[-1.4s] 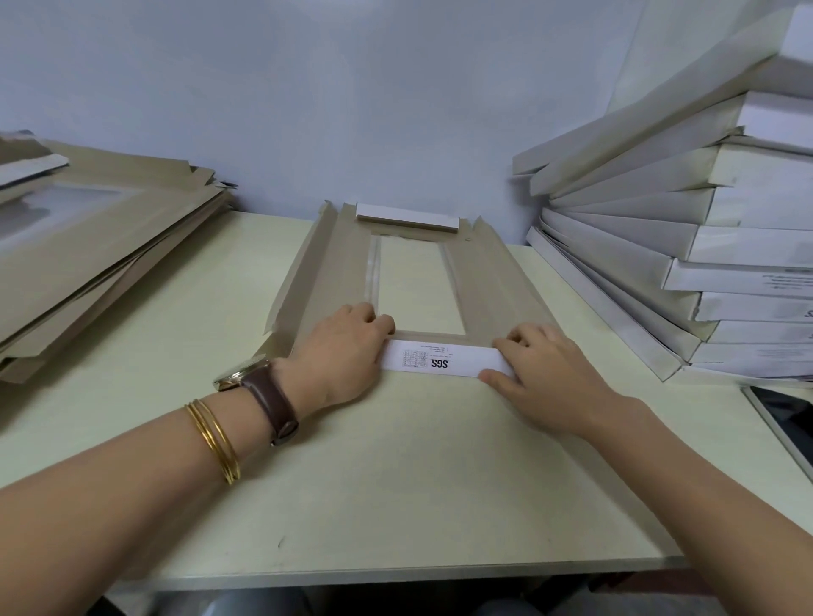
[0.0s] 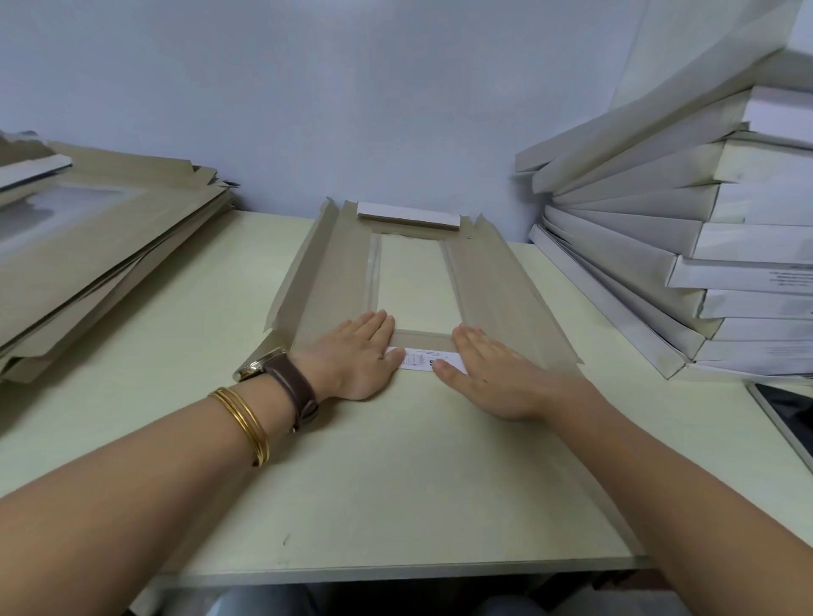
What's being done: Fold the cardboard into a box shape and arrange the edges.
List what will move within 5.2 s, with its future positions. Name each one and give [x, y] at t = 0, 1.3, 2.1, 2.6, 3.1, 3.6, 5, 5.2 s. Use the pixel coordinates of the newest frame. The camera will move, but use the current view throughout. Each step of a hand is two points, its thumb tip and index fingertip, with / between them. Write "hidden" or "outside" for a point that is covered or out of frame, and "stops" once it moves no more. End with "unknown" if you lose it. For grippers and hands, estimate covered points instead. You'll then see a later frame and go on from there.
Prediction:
left hand: [400, 347]/[389, 313] [382, 342]/[376, 329] [370, 378]/[374, 358] [385, 412]/[374, 396] [373, 395]/[370, 402] [365, 384]/[350, 377] [337, 381]/[313, 333] [334, 384]/[315, 331]
right hand: [434, 364]/[456, 329] [493, 359]/[487, 359] [499, 389]/[491, 372] [502, 426]/[506, 411] [505, 400]/[505, 411] [506, 399]/[514, 389] [519, 394]/[516, 346] [519, 391]/[511, 352]

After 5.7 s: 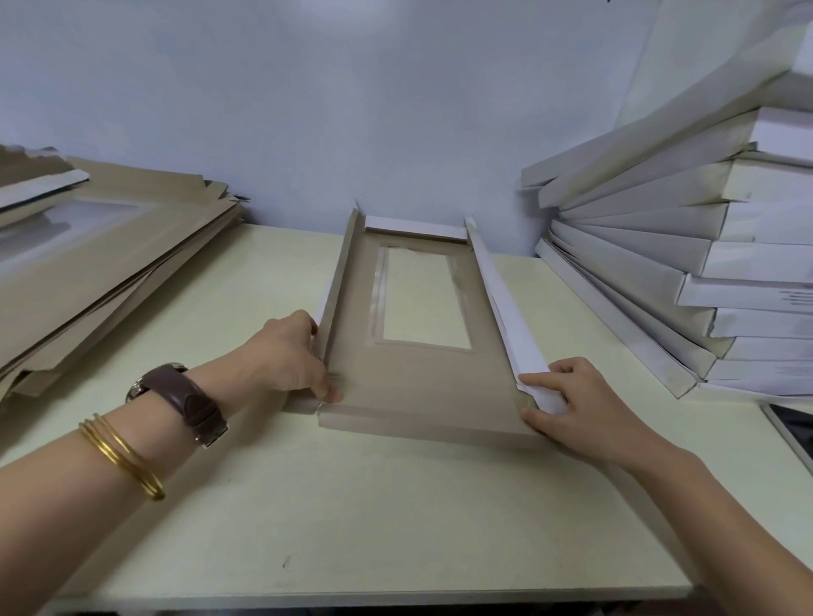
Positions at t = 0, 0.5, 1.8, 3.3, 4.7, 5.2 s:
left hand: [337, 401]/[318, 344] [338, 400]/[343, 347] [348, 394]/[338, 364] [312, 404]/[331, 393] [368, 359]/[335, 370] [362, 370]/[338, 369]
right hand: [523, 408]/[512, 374] [523, 405]/[514, 374] [531, 390]/[544, 394] [493, 437]/[541, 414] [560, 427]/[526, 413] [555, 423]/[528, 412]

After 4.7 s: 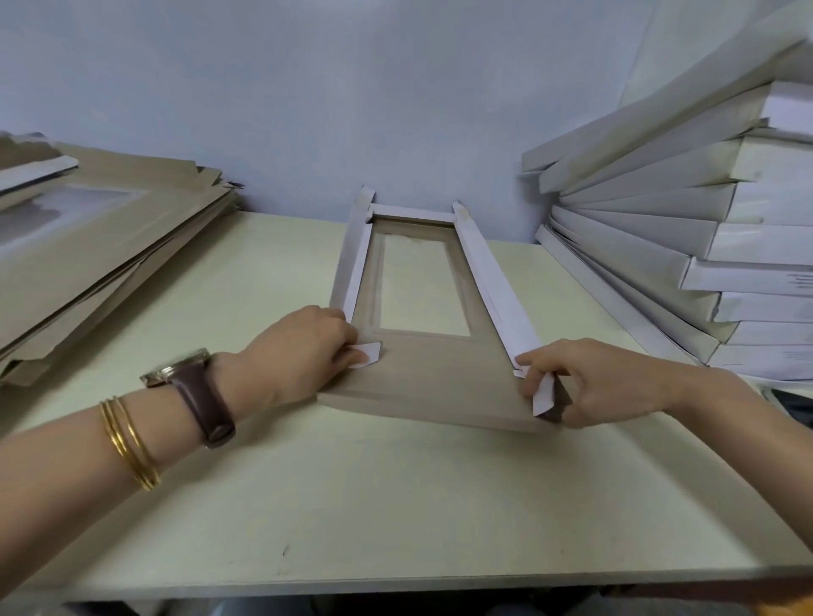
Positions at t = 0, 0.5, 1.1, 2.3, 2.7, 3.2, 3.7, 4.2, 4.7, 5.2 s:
left hand: [367, 346]/[333, 358] [360, 358]/[336, 357] [355, 358]/[337, 356] [355, 360]/[335, 359] [355, 360]/[335, 357] [357, 359]/[338, 357] [349, 344]/[338, 359] [338, 343]/[340, 347] [348, 349]/[354, 356] [348, 403]/[361, 348]
right hand: [561, 413]/[527, 400] [556, 409]/[529, 399] [556, 404]/[536, 398] [556, 356]/[558, 376] [547, 383]/[545, 378] [544, 367]/[552, 374] [516, 360]/[515, 365] [520, 365]/[517, 361] [520, 366]/[520, 360] [521, 428]/[517, 375]

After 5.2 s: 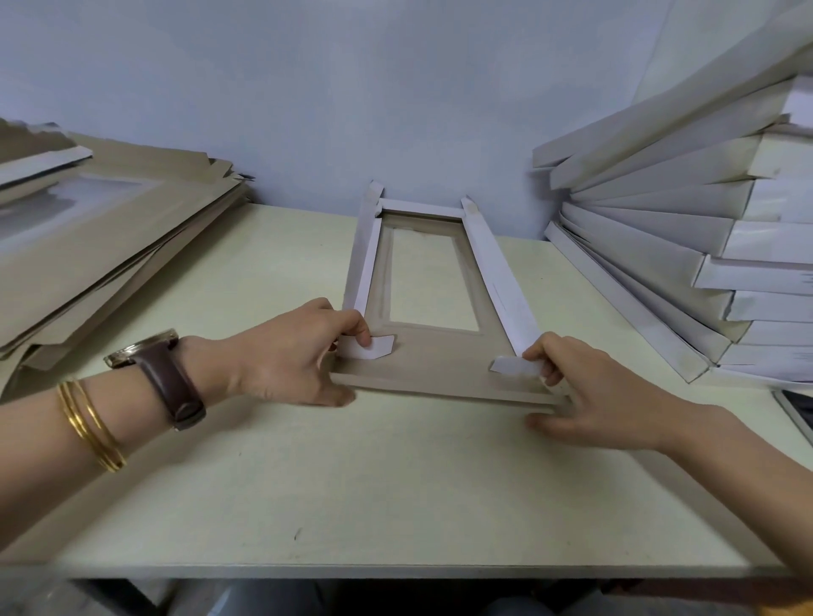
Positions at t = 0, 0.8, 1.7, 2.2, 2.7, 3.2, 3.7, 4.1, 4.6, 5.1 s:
left hand: [358, 394]/[371, 340] [363, 321]/[367, 306] [365, 315]/[381, 311] [371, 329]/[366, 346] [430, 346]/[430, 349] [423, 342]/[418, 354] [426, 343]/[416, 356] [427, 343]/[413, 348] [386, 343]/[374, 348] [405, 341]/[389, 349]
right hand: [529, 422]/[526, 370] [524, 341]/[540, 359] [515, 340]/[516, 340] [519, 344]/[516, 371] [464, 355]/[451, 357] [466, 353]/[470, 364] [530, 359]/[531, 370] [548, 358]/[546, 373] [545, 358]/[545, 372] [543, 356]/[561, 372]

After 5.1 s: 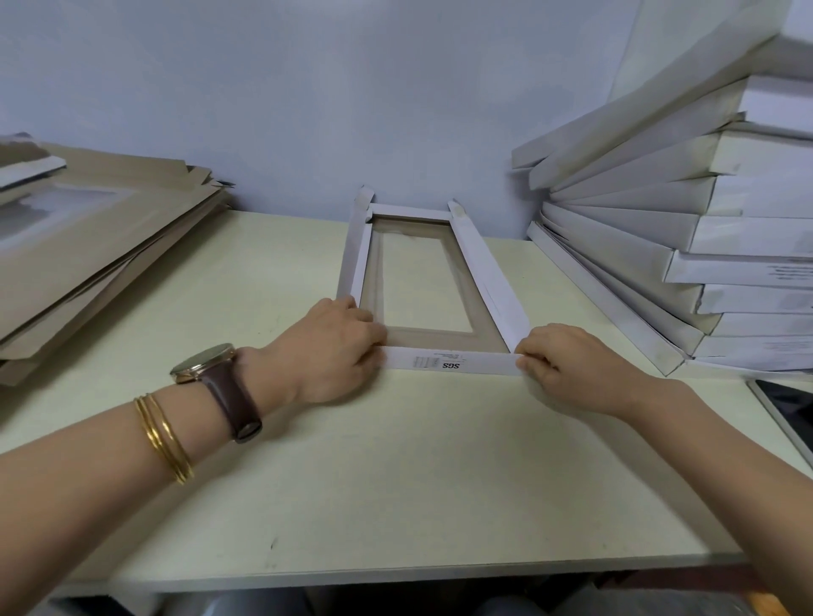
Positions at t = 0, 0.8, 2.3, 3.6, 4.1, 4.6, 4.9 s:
left hand: [384, 344]/[368, 352] [395, 346]/[377, 360] [396, 345]/[378, 360] [352, 338]/[344, 321] [361, 321]/[354, 319] [346, 333]/[347, 334] [334, 342]/[346, 330]
right hand: [523, 354]/[540, 370] [509, 356]/[523, 342] [480, 365]/[492, 371] [462, 356]/[474, 366] stops

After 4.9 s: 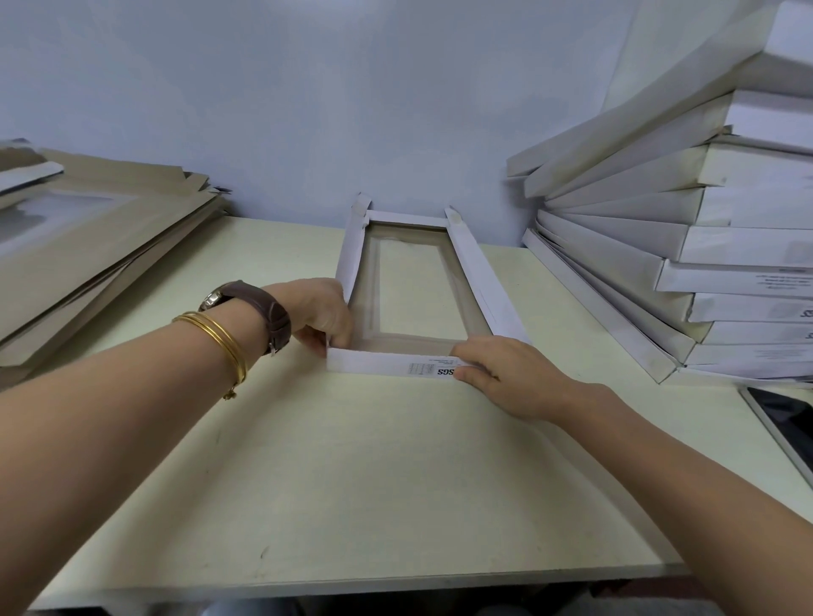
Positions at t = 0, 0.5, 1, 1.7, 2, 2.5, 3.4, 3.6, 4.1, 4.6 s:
white and brown cardboard box with window: [414, 293] [415, 293] [414, 293] [409, 294] [404, 301] [366, 312] [367, 307] [368, 305] [413, 311] [410, 305]
left hand: [328, 349]/[341, 337] [388, 358]/[358, 361] [365, 366]/[337, 365] [340, 365]/[308, 366] [299, 366]/[276, 366] [349, 379]/[354, 348] [217, 311]/[229, 307] [319, 326]/[325, 318] [345, 339]/[367, 345] [340, 355]/[335, 337]
right hand: [456, 363]/[466, 371] [457, 364]/[467, 371] [455, 365]/[476, 375] [535, 383]/[511, 378] [503, 354]/[483, 349] [381, 370]/[401, 369] [489, 365]/[526, 380] [450, 367]/[481, 375] [351, 352]/[361, 358] [372, 365]/[380, 377]

